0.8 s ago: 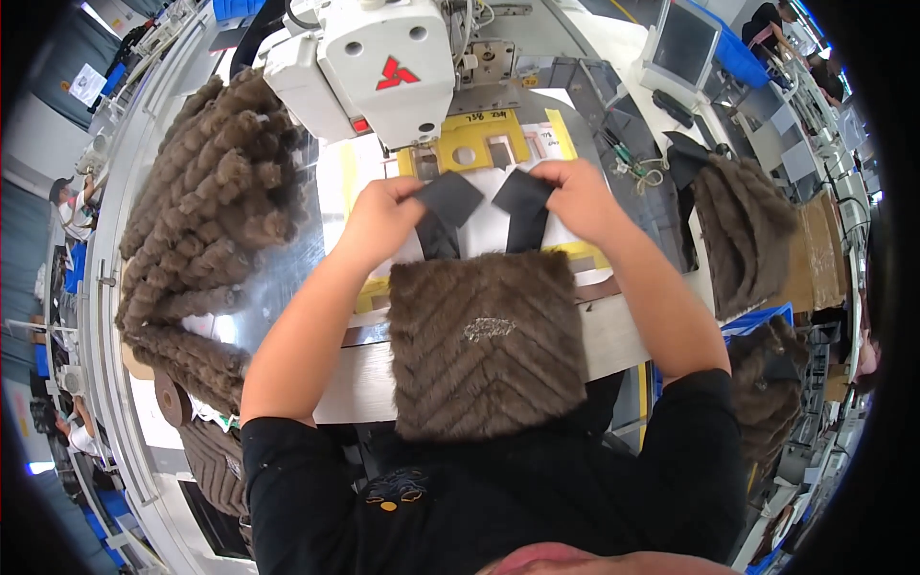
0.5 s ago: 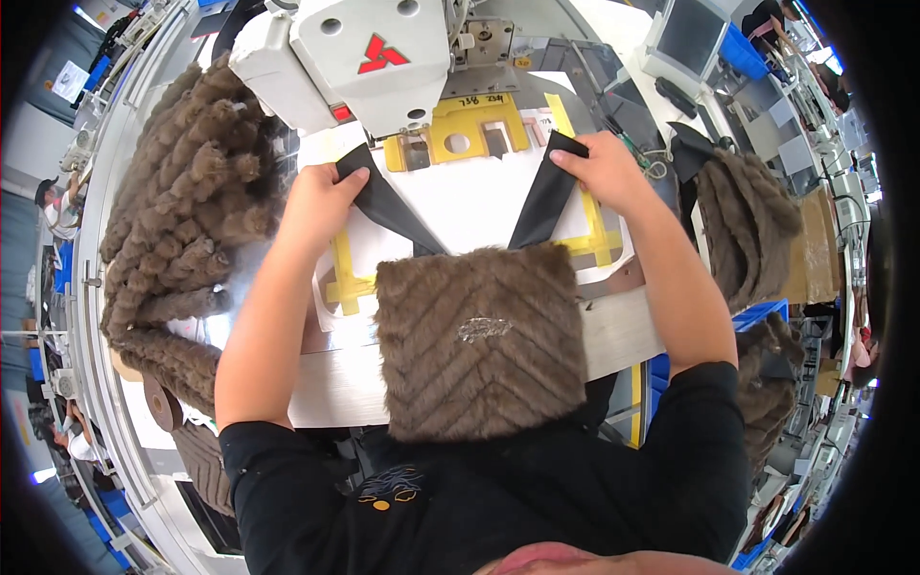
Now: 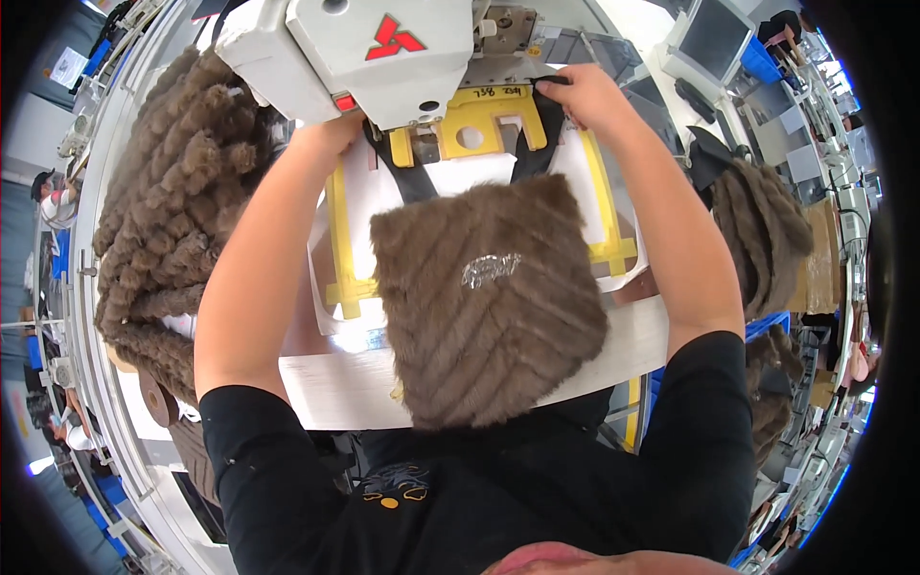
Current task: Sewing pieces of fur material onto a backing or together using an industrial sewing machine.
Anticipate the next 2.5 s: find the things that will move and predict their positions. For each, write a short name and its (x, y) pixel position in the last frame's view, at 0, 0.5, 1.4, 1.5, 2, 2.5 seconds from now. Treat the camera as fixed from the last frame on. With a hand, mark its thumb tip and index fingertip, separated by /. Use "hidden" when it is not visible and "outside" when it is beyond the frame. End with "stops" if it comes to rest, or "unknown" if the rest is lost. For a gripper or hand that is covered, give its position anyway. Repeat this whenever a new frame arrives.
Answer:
brown fur panel with silver logo and black straps: (489, 295) (496, 294) (489, 251) (487, 253) (488, 238) (487, 236)
left hand: (362, 101)/(357, 107) (380, 233)/(365, 206) (391, 196)/(380, 174) (392, 205)/(380, 179) (382, 178)/(378, 155) (373, 184)/(371, 154)
right hand: (539, 87)/(549, 92) (579, 207)/(584, 183) (552, 164)/(557, 147) (558, 190)/(562, 165) (551, 152)/(550, 146) (559, 151)/(552, 116)

